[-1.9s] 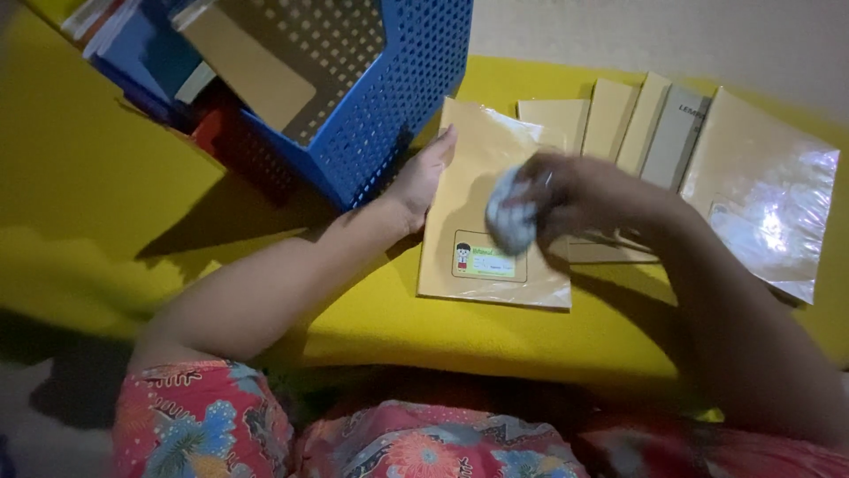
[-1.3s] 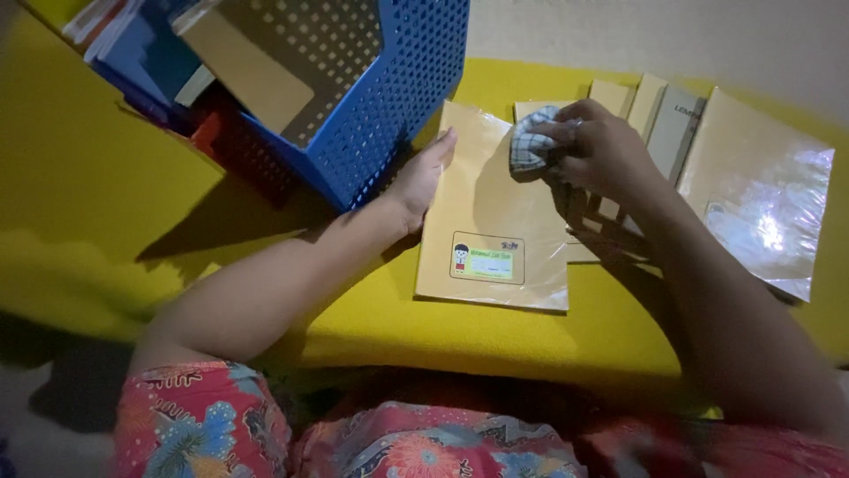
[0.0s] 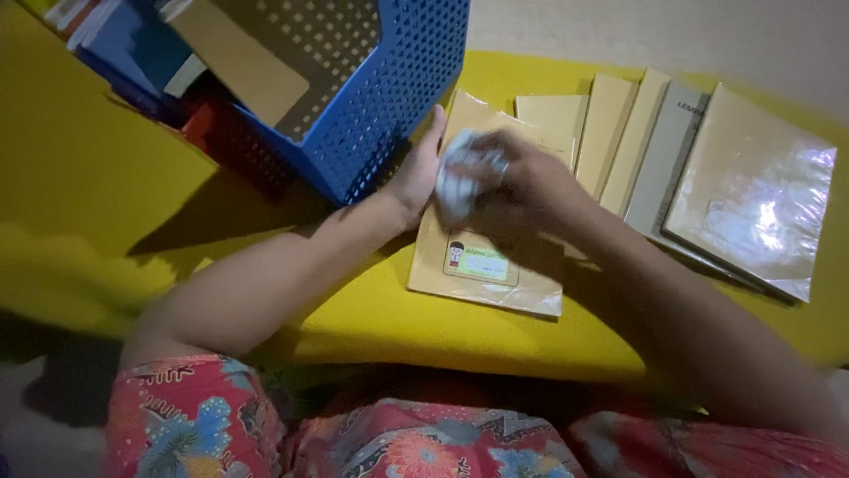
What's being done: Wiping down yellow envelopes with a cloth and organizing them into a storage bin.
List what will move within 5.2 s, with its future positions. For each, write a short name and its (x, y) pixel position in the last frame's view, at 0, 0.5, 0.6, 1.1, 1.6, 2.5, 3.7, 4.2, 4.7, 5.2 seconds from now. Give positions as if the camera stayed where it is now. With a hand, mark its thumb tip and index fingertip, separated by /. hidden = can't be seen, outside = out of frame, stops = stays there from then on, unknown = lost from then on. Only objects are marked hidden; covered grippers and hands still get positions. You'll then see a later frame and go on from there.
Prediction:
checkered cloth: (462, 179) (470, 134) (481, 122) (446, 289) (532, 173) (561, 147) (530, 157) (521, 289) (523, 128) (462, 208)
yellow notebook with name label: (494, 210) (494, 214) (497, 215) (502, 206) (497, 212) (527, 221) (495, 185) stops
left hand: (436, 110)/(488, 129) (433, 108)/(485, 124) (440, 109)/(493, 123) (464, 127)/(487, 125) (465, 138)/(489, 141) (488, 165)/(468, 114) (449, 131)/(462, 107) (451, 130)/(468, 109) (455, 137)/(457, 97) (438, 113)/(459, 92)
right hand: (477, 221)/(446, 201) (486, 182)/(457, 138) (497, 170)/(474, 105) (482, 296)/(427, 279) (561, 188)/(530, 170) (532, 208)/(558, 77) (536, 178)/(531, 157) (543, 290)/(492, 284) (543, 141)/(524, 120) (481, 224)/(449, 206)

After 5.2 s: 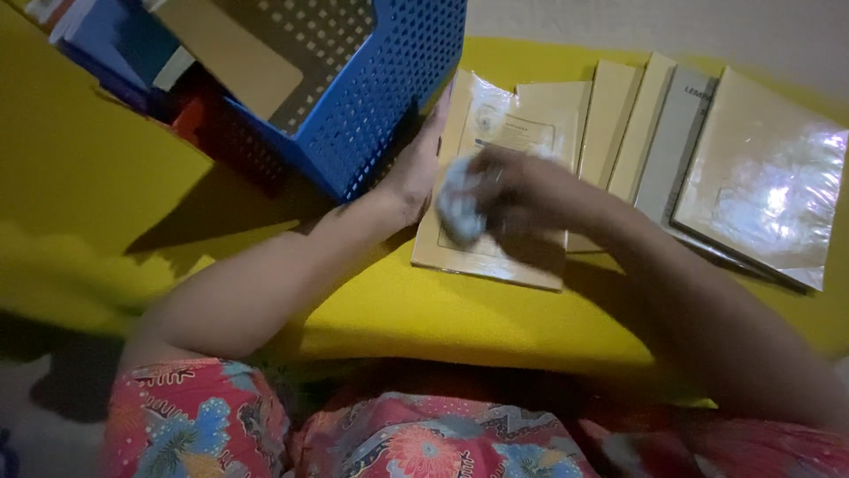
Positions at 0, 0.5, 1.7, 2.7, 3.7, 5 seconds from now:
checkered cloth: (462, 202) (451, 242) (491, 109) (512, 282) (536, 174) hidden
yellow notebook with name label: (499, 183) (498, 180) (500, 204) (501, 193) (495, 191) (565, 124)
left hand: (435, 104)/(457, 83) (424, 95)/(469, 79) (454, 110)/(469, 94) (438, 106)/(476, 90) (463, 135)/(456, 82) (464, 164)/(465, 153)
right hand: (481, 218)/(448, 200) (477, 245)/(456, 223) (501, 139)/(494, 78) (540, 312)/(496, 316) (553, 194)/(539, 164) (653, 102)/(643, 41)

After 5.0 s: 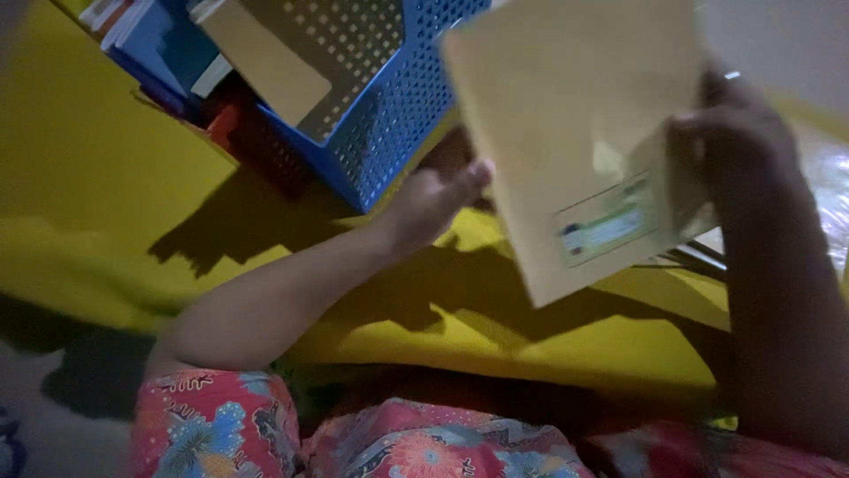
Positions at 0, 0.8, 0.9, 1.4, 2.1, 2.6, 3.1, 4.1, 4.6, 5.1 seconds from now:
checkered cloth: hidden (544, 179) (542, 180) (543, 178) (542, 174) (531, 150) (541, 137) (530, 145) (530, 152) (528, 160)
yellow notebook with name label: (584, 139) (158, 50) (190, 56) (327, 50) (325, 65) (301, 51) stops
yellow notebook with name label: (589, 199) (589, 199) (589, 199) (589, 199) (589, 199) (589, 199) (578, 209) (541, 208) stops
left hand: (483, 175)/(484, 164) (153, 95)/(83, 59) (188, 75)/(136, 46) (326, 59)/(322, 41) (290, 43)/(274, 10) (526, 242)/(552, 224) (530, 284)/(564, 241) (511, 224)/(510, 208) (496, 215)/(510, 134) (474, 170)/(467, 108)
right hand: (675, 121)/(665, 61) (560, 165)/(538, 158) (559, 165)/(538, 159) (561, 165)/(539, 160) (555, 168)/(535, 160) (541, 229)/(520, 153) (549, 178)/(537, 124) (542, 182)/(532, 132) (529, 191)/(527, 151) (513, 206)/(506, 149)

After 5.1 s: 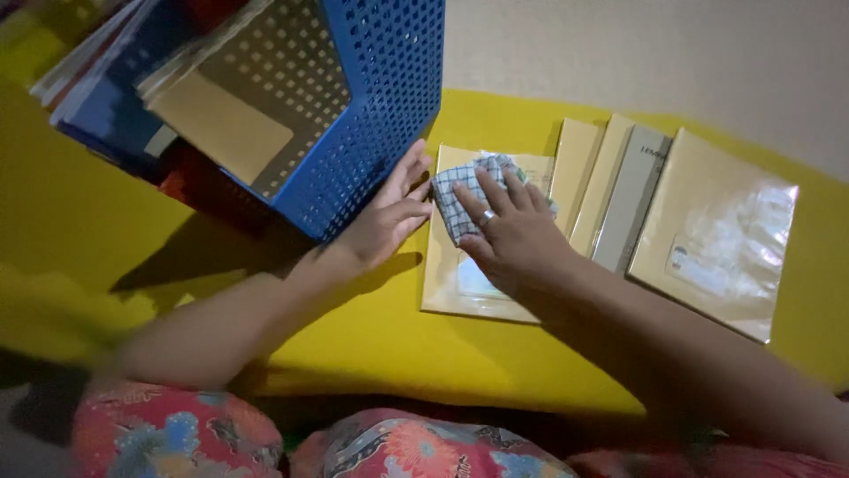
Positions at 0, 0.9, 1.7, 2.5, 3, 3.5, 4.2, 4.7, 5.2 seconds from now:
checkered cloth: (475, 197) (452, 215) (454, 256) (497, 165) (470, 326) (472, 198) (430, 253) (463, 284) (422, 245)
yellow notebook with name label: (488, 239) (479, 238) (466, 215) (465, 224) stops
left hand: (425, 206)/(420, 144) (411, 197)/(406, 150) (419, 169)/(433, 143) (413, 182)/(421, 151) (414, 177)/(425, 149) (414, 178)/(429, 152) (400, 161)/(438, 154) (412, 178)/(428, 152) (397, 167)/(439, 166)
right hand: (462, 240)/(455, 186) (454, 265)/(447, 222) (453, 301)/(453, 238) (489, 186)/(505, 156) (504, 337)/(454, 348) (492, 223)/(480, 211) (479, 270)/(424, 258) (495, 305)/(449, 301) (445, 258)/(432, 248)

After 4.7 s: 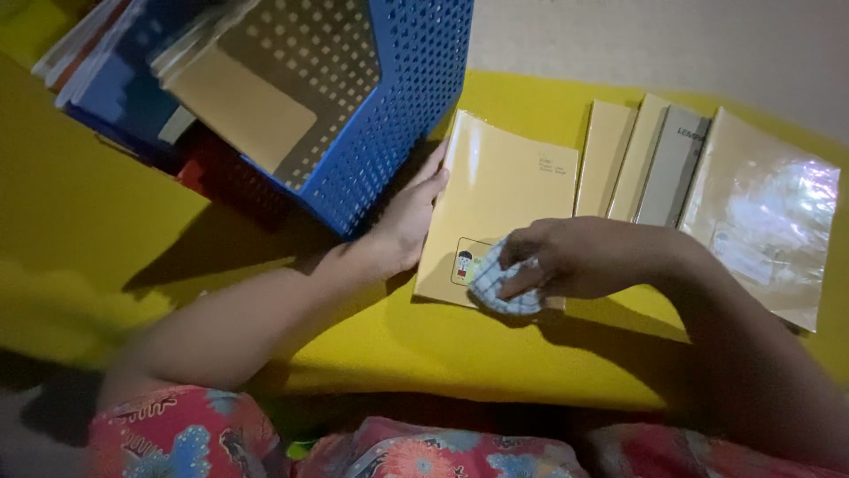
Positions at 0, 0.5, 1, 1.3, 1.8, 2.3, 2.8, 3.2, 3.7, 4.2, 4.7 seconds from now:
checkered cloth: (504, 281) (458, 240) (467, 159) (483, 147) (495, 165) (523, 166) (477, 314) (519, 155) (617, 133) (617, 118) (493, 232)
yellow notebook with name label: (501, 215) (499, 216) (499, 224) (499, 224) (502, 221) (500, 222) (502, 217) (502, 220) (560, 223) (509, 193) (493, 229)
left hand: (446, 168)/(460, 140) (430, 157)/(473, 155) (449, 207)/(452, 148) (449, 212)/(456, 144) (450, 214)/(457, 144) (448, 213)/(455, 146) (449, 211)/(452, 144) (438, 159)/(468, 150) (486, 212)/(504, 151) (426, 156)/(464, 149) (436, 164)/(454, 150)
right hand: (539, 303)/(489, 300) (483, 253)/(469, 243) (470, 192)/(457, 150) (487, 178)/(469, 132) (496, 196)/(497, 143) (526, 205)/(516, 145) (533, 339)/(463, 342) (512, 198)/(523, 130) (589, 196)/(639, 72) (598, 158)/(642, 46) (475, 276)/(480, 200)

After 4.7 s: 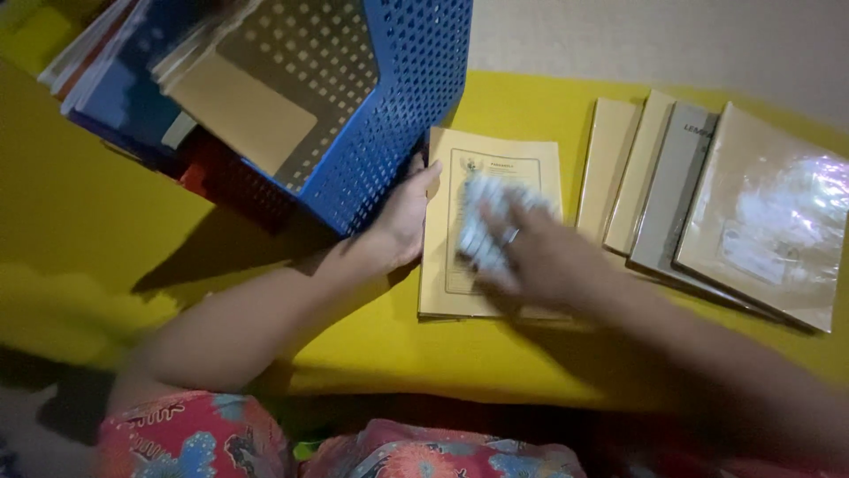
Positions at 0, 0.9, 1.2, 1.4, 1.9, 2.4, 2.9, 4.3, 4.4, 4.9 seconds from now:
checkered cloth: (494, 228) (538, 145) (535, 232) (510, 302) (507, 274) (456, 230) (477, 148) (524, 131) (505, 152) (503, 292)
yellow notebook with name label: (494, 226) (485, 208) (487, 210) (487, 207) (492, 207) (494, 211) (494, 214) (494, 217) (494, 218) (495, 211)
left hand: (436, 161)/(454, 147) (435, 164)/(453, 131) (434, 167)/(442, 135) (437, 165)/(448, 133) (429, 142)/(473, 136) (411, 145)/(450, 139) (448, 194)/(448, 136) (439, 176)/(449, 142) (436, 172)/(450, 142) (443, 175)/(449, 141)
right hand: (476, 273)/(480, 197) (551, 180)/(525, 156) (559, 244)/(528, 244) (545, 325)/(498, 332) (543, 288)/(495, 294) (498, 251)/(450, 245) (487, 176)/(462, 145) (526, 162)/(528, 130) (506, 183)/(511, 156) (544, 314)/(502, 306)

